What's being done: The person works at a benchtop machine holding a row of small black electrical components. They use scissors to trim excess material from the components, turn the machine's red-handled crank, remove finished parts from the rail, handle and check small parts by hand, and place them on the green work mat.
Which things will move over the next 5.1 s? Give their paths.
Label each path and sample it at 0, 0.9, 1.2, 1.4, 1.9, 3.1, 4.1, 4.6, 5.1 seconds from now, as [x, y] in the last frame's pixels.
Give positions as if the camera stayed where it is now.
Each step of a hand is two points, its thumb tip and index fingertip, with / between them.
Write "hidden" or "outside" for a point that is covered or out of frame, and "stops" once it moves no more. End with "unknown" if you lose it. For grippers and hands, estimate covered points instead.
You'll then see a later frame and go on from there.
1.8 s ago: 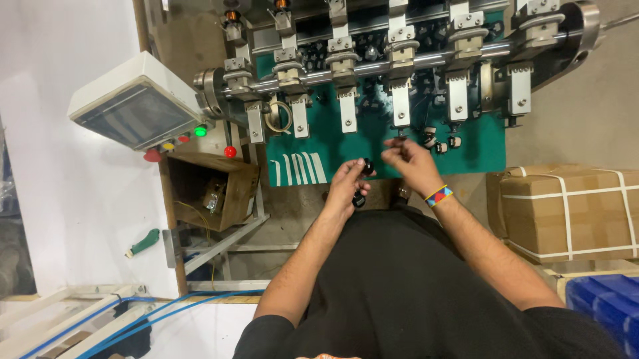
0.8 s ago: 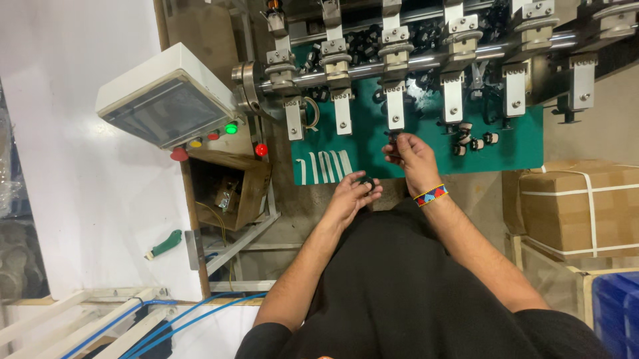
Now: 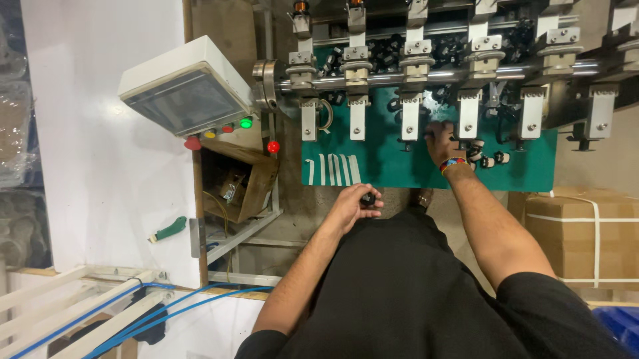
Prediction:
black plastic bobbin: [367, 199] [338, 188] [333, 183] [330, 175] [308, 146] hidden hidden hidden hidden
black plastic bobbin: [430, 133] [357, 147] stops
bunch of taped coils: [484, 157] [484, 157] [484, 157] [484, 157] [484, 157] [484, 157] [476, 172] stops
copper-wound bobbin: hidden hidden hidden hidden hidden hidden [508, 184] [495, 182] [509, 213]
left hand: [368, 182]/[374, 191] [339, 176]/[347, 175] [331, 172]/[338, 174] [328, 163]/[334, 162] [312, 167]/[322, 169] [387, 195]/[385, 185] [459, 173]/[458, 160] unknown
right hand: [413, 127]/[416, 109] [358, 140]/[362, 135] [353, 143]/[352, 144] [320, 178]/[321, 161] [310, 140]/[309, 140] [418, 229]/[425, 221] [498, 203]/[502, 198] [487, 180]/[485, 177] [488, 195]/[485, 193]

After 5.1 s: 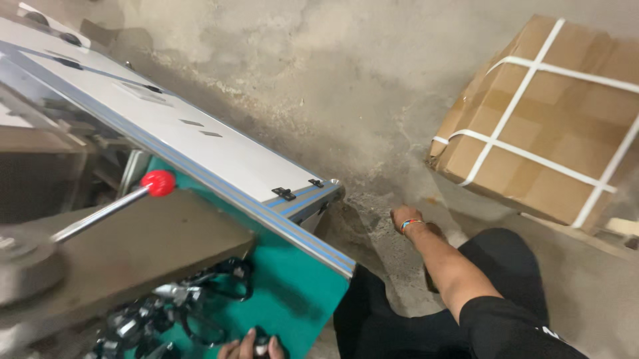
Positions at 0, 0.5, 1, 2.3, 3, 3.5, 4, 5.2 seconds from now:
bunch of taped coils: [260, 344] outside outside outside stops
copper-wound bobbin: [412, 231] [467, 327] hidden outside outside outside outside outside
left hand: [269, 332]/[251, 328] outside outside outside outside outside outside outside
right hand: [392, 216]/[390, 215] [440, 313]/[439, 296] outside outside outside outside outside outside

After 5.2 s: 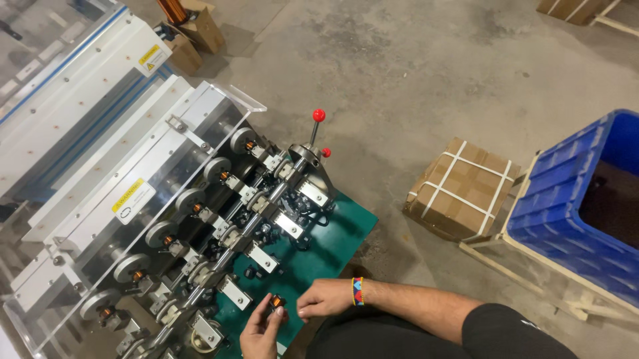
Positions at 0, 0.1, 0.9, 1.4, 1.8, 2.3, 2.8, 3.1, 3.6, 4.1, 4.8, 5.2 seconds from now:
copper-wound bobbin: [277, 302] [293, 307] [299, 306] [297, 318] [266, 334] outside outside outside [272, 351] outside outside hidden
white tape strip: [259, 347] [259, 347] [259, 347] [259, 347] [259, 347] [262, 344] outside outside hidden hidden hidden hidden
left hand: [283, 311]/[274, 294] [294, 314]/[288, 295] [302, 311]/[291, 299] [301, 324]/[291, 313] [268, 343]/[263, 336] outside outside outside outside/[272, 345] outside outside outside
right hand: [300, 309]/[305, 313] [298, 297]/[303, 302] [287, 292]/[294, 293] [286, 301]/[289, 300] outside [249, 339]/[249, 335] outside outside [273, 341]/[267, 341] outside outside [330, 343]/[322, 336]

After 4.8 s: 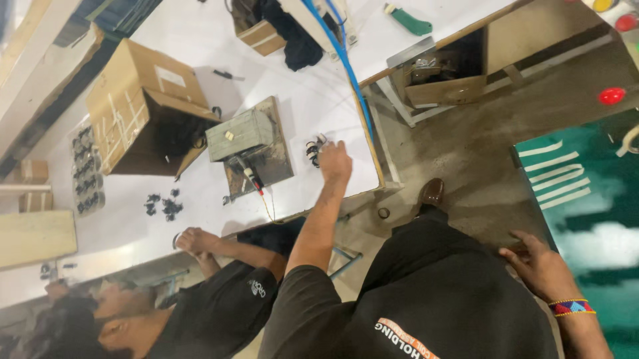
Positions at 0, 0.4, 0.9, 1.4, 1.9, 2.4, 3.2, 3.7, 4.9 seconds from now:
masking tape roll: outside outside outside outside [565, 277] [553, 336] [573, 327] [553, 304] [553, 286]
left hand: [344, 152]/[342, 145] [323, 141]/[316, 138] [433, 149]/[443, 145] [383, 167]/[373, 161] [551, 263]/[557, 254] [542, 328]/[574, 315] [638, 304]/[637, 297] [547, 291]/[556, 281] [617, 283]/outside
right hand: [501, 253]/[514, 232] [513, 267]/[521, 258] [573, 228]/[600, 222] outside [594, 288]/[582, 271] [544, 332]/[549, 325] [603, 320]/[574, 304] [576, 290]/[574, 290] [580, 273]/[545, 268]

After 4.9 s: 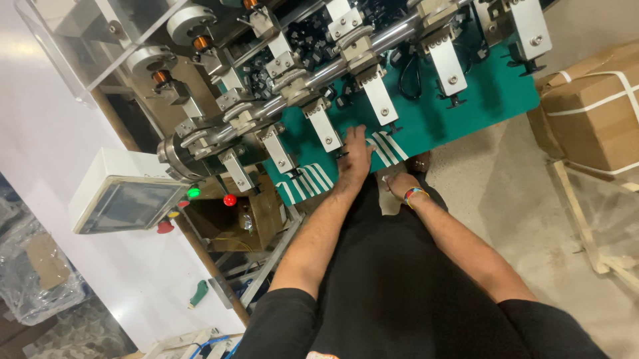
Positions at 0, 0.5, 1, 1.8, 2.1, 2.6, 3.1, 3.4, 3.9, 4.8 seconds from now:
masking tape roll: [389, 184] [393, 195] [382, 197] [382, 198] [374, 188] [373, 199] [365, 203] [366, 191] [359, 205] [300, 129]
white tape strip: hidden [378, 166] [370, 153] stops
white tape strip: hidden hidden hidden [368, 180] [359, 163] stops
white tape strip: hidden hidden hidden hidden hidden [357, 174] [348, 164] stops
white tape strip: hidden hidden hidden hidden hidden hidden hidden hidden [344, 192] [335, 176]
left hand: [376, 143]/[366, 122] [372, 144]/[365, 145] [378, 188]/[368, 180] [368, 165]/[358, 159] [346, 146]/[338, 135] [347, 148]/[340, 136] [365, 194]/[356, 190] [344, 151]/[334, 139] [342, 174]/[336, 172] [288, 194]/[290, 193]
right hand: [374, 165]/[377, 184] [382, 169]/[375, 184] [361, 195]/[362, 194] [365, 179]/[358, 191] [355, 171]/[357, 187] [357, 177]/[353, 193] [337, 203]/[338, 197] [345, 170]/[343, 186] [335, 191]/[332, 203] [299, 171]/[290, 157]

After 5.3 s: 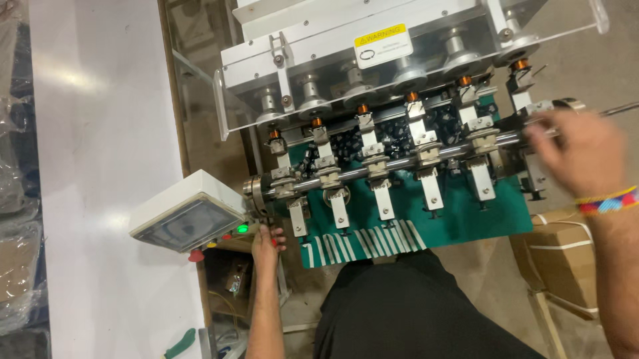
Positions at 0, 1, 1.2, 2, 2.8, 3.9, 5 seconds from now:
black-handled scissors: [438, 188] [438, 188] [438, 188] [438, 188] [438, 188] [455, 185] [386, 242]
left hand: [258, 212]/[276, 213] [262, 212]/[267, 216] [260, 213]/[264, 216] [225, 214]/[246, 203] [373, 271]/[370, 274] [361, 263]/[356, 274] [331, 278]/[331, 287]

